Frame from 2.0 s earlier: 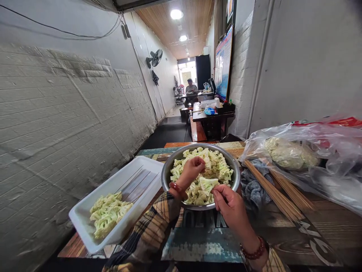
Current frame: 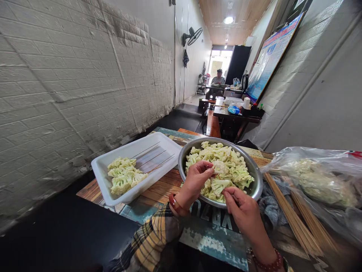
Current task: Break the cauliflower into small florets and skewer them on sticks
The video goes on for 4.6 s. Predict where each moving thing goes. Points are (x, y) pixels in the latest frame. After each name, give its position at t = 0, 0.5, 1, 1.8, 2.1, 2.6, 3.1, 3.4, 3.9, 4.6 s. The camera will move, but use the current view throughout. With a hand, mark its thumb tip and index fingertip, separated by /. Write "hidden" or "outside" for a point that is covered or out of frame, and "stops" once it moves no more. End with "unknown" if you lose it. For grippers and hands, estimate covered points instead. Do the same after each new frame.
left hand: (217, 170)/(214, 168) (218, 173)/(218, 172) (217, 169)/(215, 171) (216, 172)/(218, 179) (219, 174)/(217, 181) (221, 175)/(217, 182) (221, 174)/(221, 170) (219, 173)/(221, 172) (216, 172)/(218, 160) (217, 172)/(220, 174)
right hand: (226, 192)/(223, 200) (227, 193)/(224, 199) (228, 192)/(225, 197) (227, 192)/(224, 197) (229, 191)/(227, 196) (231, 193)/(228, 195) (230, 194)/(225, 193) (228, 193)/(222, 193) (229, 193)/(223, 194) (231, 192)/(226, 191)

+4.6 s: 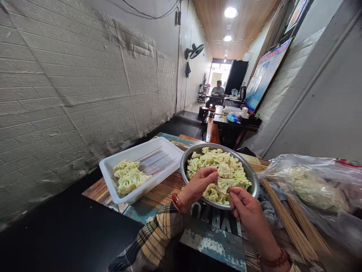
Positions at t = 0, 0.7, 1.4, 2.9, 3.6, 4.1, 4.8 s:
right hand: (230, 193)/(226, 192) (236, 198)/(228, 195) (236, 199)/(229, 198) (236, 188)/(228, 187) (231, 189)/(224, 186) (230, 188)/(224, 185) (231, 182)/(227, 182)

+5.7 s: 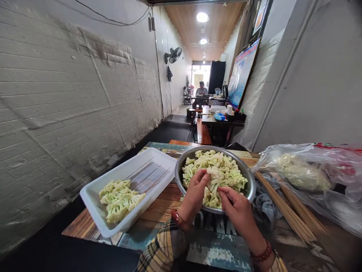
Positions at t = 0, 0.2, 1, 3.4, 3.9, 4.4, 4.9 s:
small cauliflower floret: hidden hidden hidden (208, 180) (201, 170) (199, 170) (195, 172)

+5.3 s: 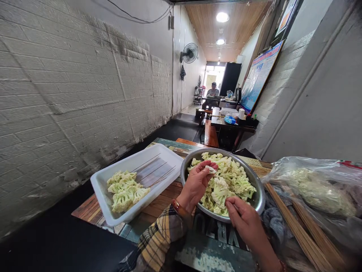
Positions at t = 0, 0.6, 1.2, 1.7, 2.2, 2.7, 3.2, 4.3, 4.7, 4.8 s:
bamboo skewer with cauliflower: (221, 195) (221, 194) (221, 196) (222, 195) (229, 192) (225, 197) stops
pale cauliflower floret: (220, 185) (222, 183) (221, 185) (221, 184) (230, 181) (225, 187) stops
left hand: (211, 169)/(209, 163) (211, 171)/(211, 170) (215, 181)/(213, 167) (211, 175)/(212, 166) (217, 177)/(216, 169) (211, 173)/(210, 168) (212, 176)/(212, 169) (214, 173)/(210, 177) stops
right hand: (227, 202)/(225, 210) (228, 202)/(226, 210) (227, 203)/(226, 211) (228, 203)/(226, 209) (236, 200)/(232, 205) (233, 204)/(231, 212) stops

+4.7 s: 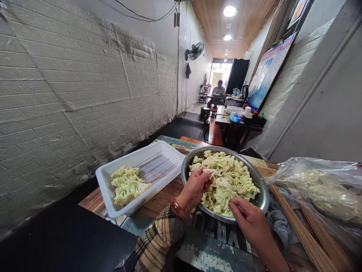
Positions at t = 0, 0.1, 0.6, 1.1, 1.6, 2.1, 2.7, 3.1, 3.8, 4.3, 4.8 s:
bamboo skewer with cauliflower: (224, 196) (224, 196) (224, 196) (224, 195) (225, 193) (222, 192) (222, 190) (226, 180) (213, 180) (219, 182) (222, 184)
pale cauliflower floret: (223, 186) (222, 186) (223, 186) (224, 185) (225, 184) (223, 184) (222, 182) (226, 172) (212, 171) (219, 173) (221, 174)
small cauliflower floret: (209, 172) (209, 173) (212, 174) (216, 177) (221, 179) (220, 178) (217, 176) (223, 167) (210, 165) (217, 166) (220, 166)
left hand: (215, 174)/(209, 176) (215, 174)/(209, 176) (217, 176)/(211, 178) (215, 173)/(212, 175) (219, 175)/(217, 180) (218, 175)/(219, 176) (219, 176)/(216, 178) (217, 171)/(218, 168) (216, 174)/(214, 165) (217, 171)/(212, 164) (226, 171)/(215, 160)
right hand: (230, 203)/(229, 212) (230, 203)/(229, 212) (231, 203)/(229, 211) (231, 204)/(229, 211) (232, 202)/(229, 208) (228, 200)/(226, 204) (229, 198)/(226, 206) (231, 190)/(225, 195) (217, 190)/(213, 193) (225, 191)/(219, 196) (226, 193)/(219, 198)

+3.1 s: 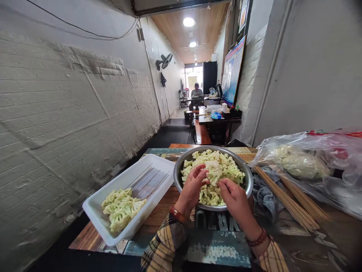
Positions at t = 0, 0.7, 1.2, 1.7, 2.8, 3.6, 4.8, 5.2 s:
bamboo skewer with cauliflower: (214, 176) (204, 179) (209, 180) (212, 180) (214, 182) (216, 183) (221, 179) (225, 175)
pale cauliflower floret: (213, 168) (201, 171) (207, 172) (209, 172) (212, 173) (214, 175) (219, 171) (223, 168)
small cauliflower floret: (209, 165) (198, 166) (204, 166) (206, 165) (207, 164) (209, 169) (217, 166) (221, 163)
left hand: (204, 170)/(205, 167) (204, 173)/(202, 165) (204, 170)/(200, 165) (211, 168)/(201, 161) (206, 165)/(202, 161) (214, 170)/(207, 160) (201, 167)/(202, 166) (203, 166)/(203, 167)
right hand: (220, 183)/(217, 190) (209, 187)/(207, 191) (215, 186)/(212, 192) (217, 188)/(213, 194) (221, 189)/(217, 195) (221, 191)/(218, 198) (226, 186)/(223, 189) (231, 183)/(228, 186)

